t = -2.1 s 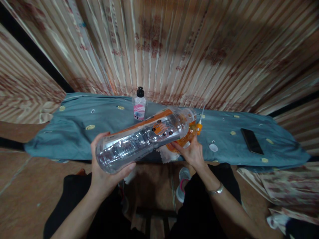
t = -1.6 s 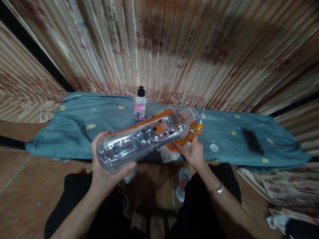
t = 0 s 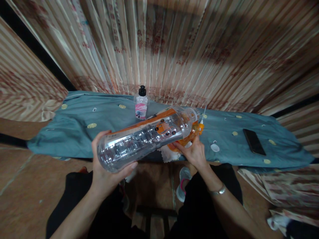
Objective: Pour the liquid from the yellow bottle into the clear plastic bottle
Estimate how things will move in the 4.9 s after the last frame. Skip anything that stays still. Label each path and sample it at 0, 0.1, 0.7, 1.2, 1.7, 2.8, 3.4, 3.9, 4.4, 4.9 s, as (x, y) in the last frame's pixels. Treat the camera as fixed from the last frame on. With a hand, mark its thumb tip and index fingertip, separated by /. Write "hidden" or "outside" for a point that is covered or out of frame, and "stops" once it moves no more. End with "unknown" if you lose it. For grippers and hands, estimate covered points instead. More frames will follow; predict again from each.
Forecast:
right hand: (172, 141)/(187, 133) (173, 141)/(186, 133) (174, 141)/(186, 132) (174, 141)/(192, 123) (178, 135)/(196, 116) (179, 134)/(193, 117) (177, 134)/(193, 117) stops

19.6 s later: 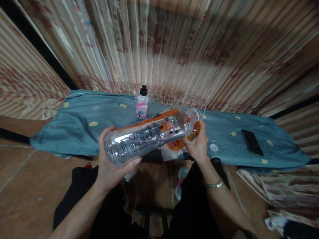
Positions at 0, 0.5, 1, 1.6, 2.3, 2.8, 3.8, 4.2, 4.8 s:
left hand: (142, 156)/(116, 128) (142, 156)/(116, 128) (142, 157)/(116, 128) (141, 156)/(116, 127) (142, 156)/(115, 128) (142, 156)/(117, 128) (141, 157)/(112, 127) (141, 157)/(112, 126) (141, 157)/(111, 122)

